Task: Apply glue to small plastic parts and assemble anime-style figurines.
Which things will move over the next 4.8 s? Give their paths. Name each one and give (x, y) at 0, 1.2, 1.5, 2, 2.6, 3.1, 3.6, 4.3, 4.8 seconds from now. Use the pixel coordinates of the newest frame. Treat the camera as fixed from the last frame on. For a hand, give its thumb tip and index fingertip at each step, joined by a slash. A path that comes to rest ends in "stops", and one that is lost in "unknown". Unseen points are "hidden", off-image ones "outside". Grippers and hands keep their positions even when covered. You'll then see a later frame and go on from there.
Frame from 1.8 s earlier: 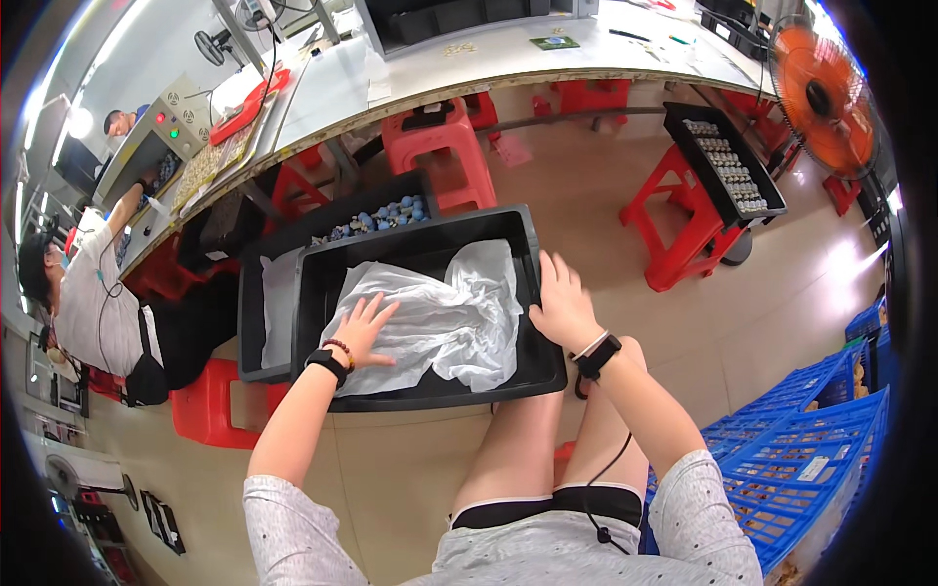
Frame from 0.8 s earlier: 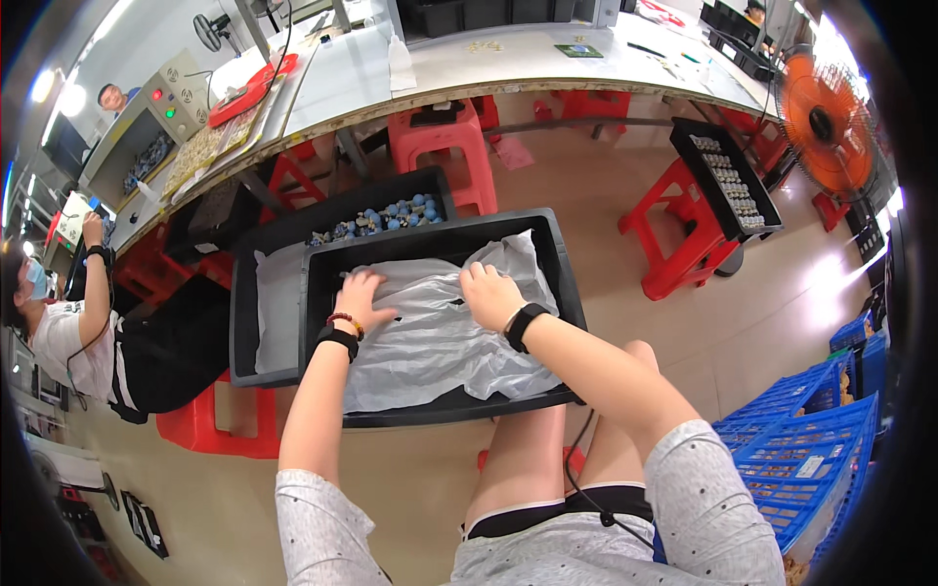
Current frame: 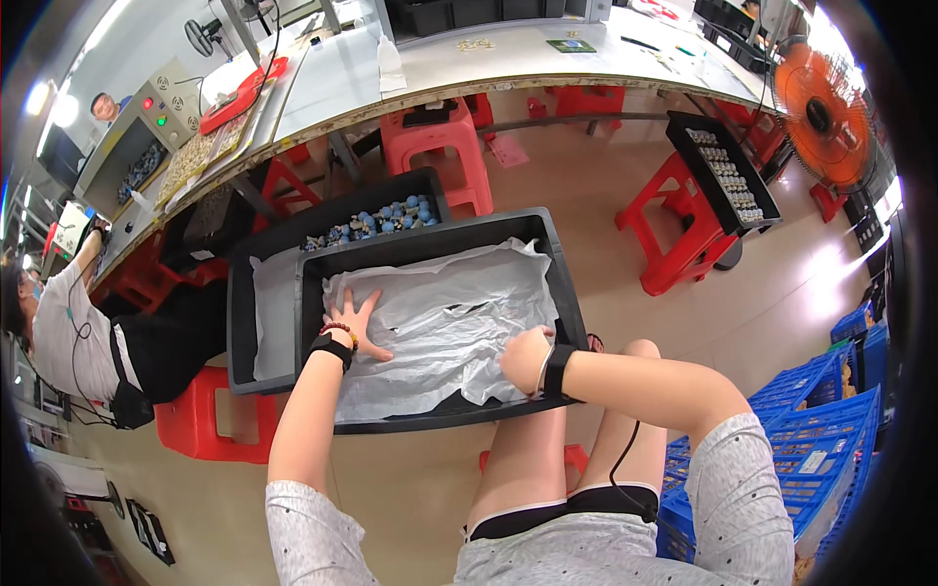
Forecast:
black plastic tray: (440, 322) (440, 322) (440, 322) (440, 322) (440, 322) (446, 329) (460, 325) (747, 231) (736, 167)
white liner sheet: (440, 325) (436, 338) (435, 332) (439, 336) (437, 335) (451, 341) (463, 335) (756, 228) (743, 164)
left hand: (385, 362)/(375, 294) (379, 314)/(370, 309) (413, 408)/(403, 413) (362, 380)/(350, 367) (384, 316)/(361, 277) (347, 335)/(331, 294) (333, 443)/(301, 418) (524, 459)/(518, 396) (544, 458)/(529, 394)
right hand: (528, 386)/(517, 364) (481, 306)/(475, 291) (541, 388)/(538, 378) (554, 370)/(549, 361) (471, 310)/(467, 268) (521, 311)/(521, 250) (570, 323)/(566, 311) (778, 300)/(777, 301) (768, 219)/(769, 222)

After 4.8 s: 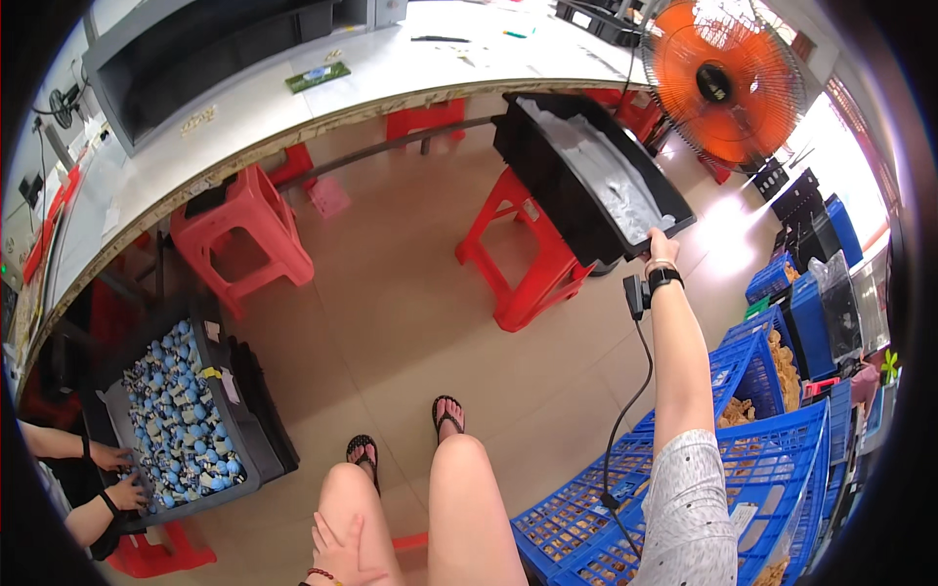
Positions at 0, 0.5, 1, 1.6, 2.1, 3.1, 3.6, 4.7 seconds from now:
red plastic stool: (410, 545) (410, 545) (410, 545) (410, 545) (410, 545) (459, 422) hidden (407, 356)
left hand: (386, 576)/(352, 516) (387, 576)/(354, 518) (386, 575)/(356, 515) (405, 551)/(381, 497) (379, 549)/(346, 495) (430, 322)/(408, 296) (482, 201)/(471, 204) (415, 316)/(419, 333)
right hand: (650, 229)/(652, 231) (650, 215)/(652, 216) (640, 210)/(631, 211) (619, 266)/(626, 261) (428, 477)/(435, 468) (428, 304)/(429, 302) (409, 259)/(409, 260) (360, 381)/(365, 384)

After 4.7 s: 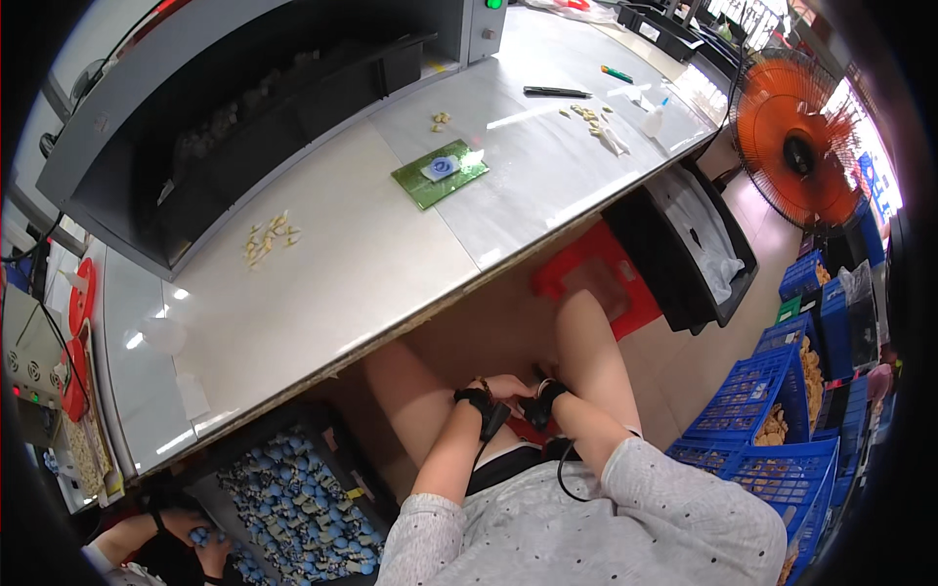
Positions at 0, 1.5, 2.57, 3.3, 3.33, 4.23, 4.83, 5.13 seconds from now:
left hand: (536, 391)/(536, 403) (564, 382)/(564, 353) (389, 296)/(328, 265) (223, 157)/(206, 131) (219, 150)/(203, 125) unknown
right hand: (473, 441)/(474, 439) (680, 245)/(656, 270) (620, 162)/(620, 177) (625, 168)/(628, 185) stops

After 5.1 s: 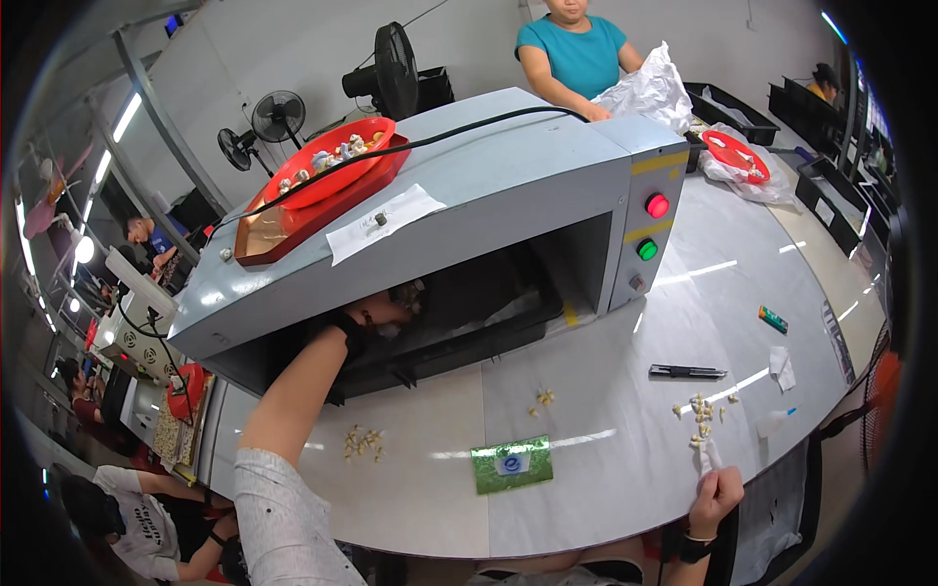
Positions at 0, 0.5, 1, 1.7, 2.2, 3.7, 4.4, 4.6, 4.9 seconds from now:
blue-haired anime figurine: hidden hidden hidden hidden hidden (420, 405) (564, 566) (570, 561) (576, 557)
left hand: (407, 318)/(399, 284) (415, 315)/(411, 269) unknown
right hand: (715, 472)/(711, 486) (713, 475)/(709, 485) (708, 478)/(706, 489) (708, 477)/(704, 487) (711, 476)/(708, 486) (694, 516)/(693, 515) outside/(584, 573) outside/(594, 566) outside/(599, 561)

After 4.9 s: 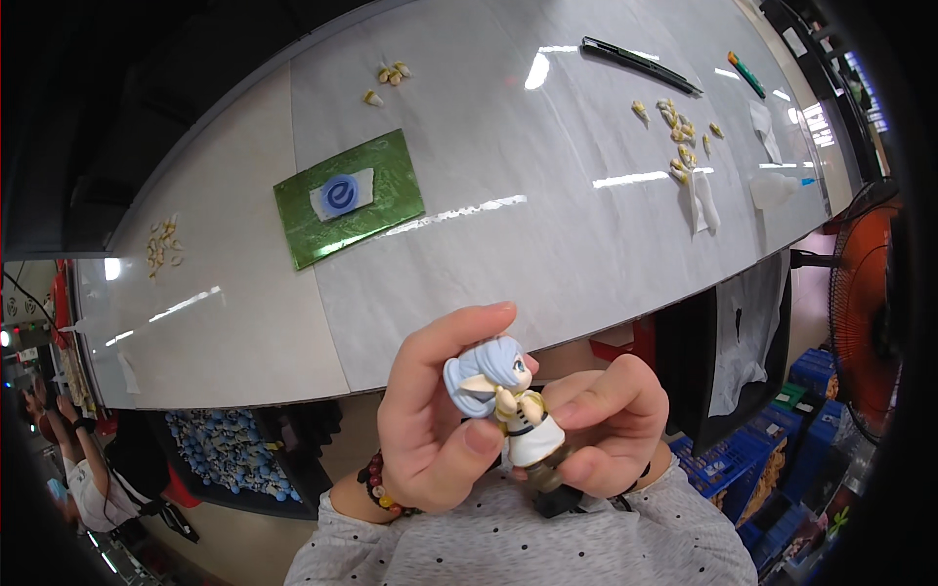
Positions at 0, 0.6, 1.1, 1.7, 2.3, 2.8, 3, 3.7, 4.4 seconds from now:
blue-haired anime figurine: (507, 406) (505, 406) (525, 431) (538, 427) (541, 422) (533, 419) (528, 418) (546, 431) (549, 426)
left hand: (493, 442)/(484, 307) (494, 416)/(520, 316) (528, 413)/(566, 380) (563, 475)/(534, 407) (555, 461)/(536, 417) (552, 458)/(536, 387) (552, 469)/(535, 375) (560, 462)/(539, 415) (561, 476)/(554, 434)
right hand: (552, 470)/(559, 411) (559, 434)/(564, 413) (572, 424)/(569, 404) (577, 426)/(590, 406) (579, 418)/(597, 399) (568, 418)/(578, 398) (555, 434)/(566, 402) (536, 460)/(562, 454) (572, 457)/(586, 428)

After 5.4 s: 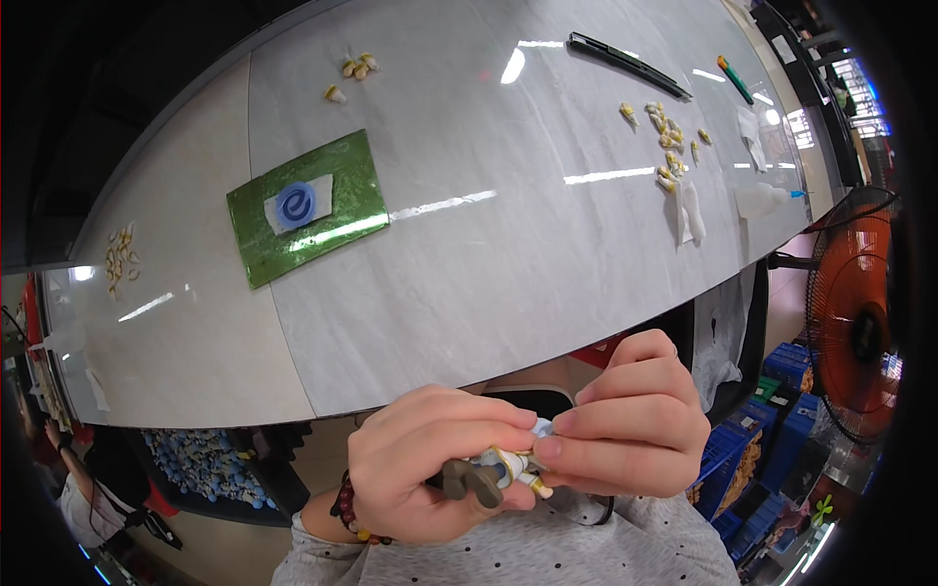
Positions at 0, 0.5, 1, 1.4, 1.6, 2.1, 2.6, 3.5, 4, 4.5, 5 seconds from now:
blue-haired anime figurine: (506, 466) (517, 481) (512, 478) (508, 479) (505, 481) (497, 468) (469, 477) (484, 460) (440, 459) (501, 436) (494, 450)
small white and gold figurine arm: hidden (556, 469) (558, 461) (555, 464) (552, 468) (535, 464) (526, 465) (511, 465) (586, 259) (549, 253) (549, 253)
left hand: (542, 501)/(517, 438) (556, 502)/(530, 447) (545, 485)/(532, 440) (539, 508)/(519, 450) (532, 511)/(520, 455) (528, 514)/(509, 453) (522, 498)/(495, 481) (452, 436)/(495, 444) (366, 493)/(468, 439) (507, 522)/(478, 421) (506, 492)/(463, 378)
right hand: (541, 467)/(550, 441) (556, 467)/(561, 443) (570, 455)/(556, 437) (566, 457)/(552, 446) (562, 461)/(549, 450) (535, 481)/(548, 451) (500, 506)/(522, 486) (510, 468)/(510, 453) (599, 274)/(602, 270) (511, 533)/(536, 449) (520, 491)/(555, 456)

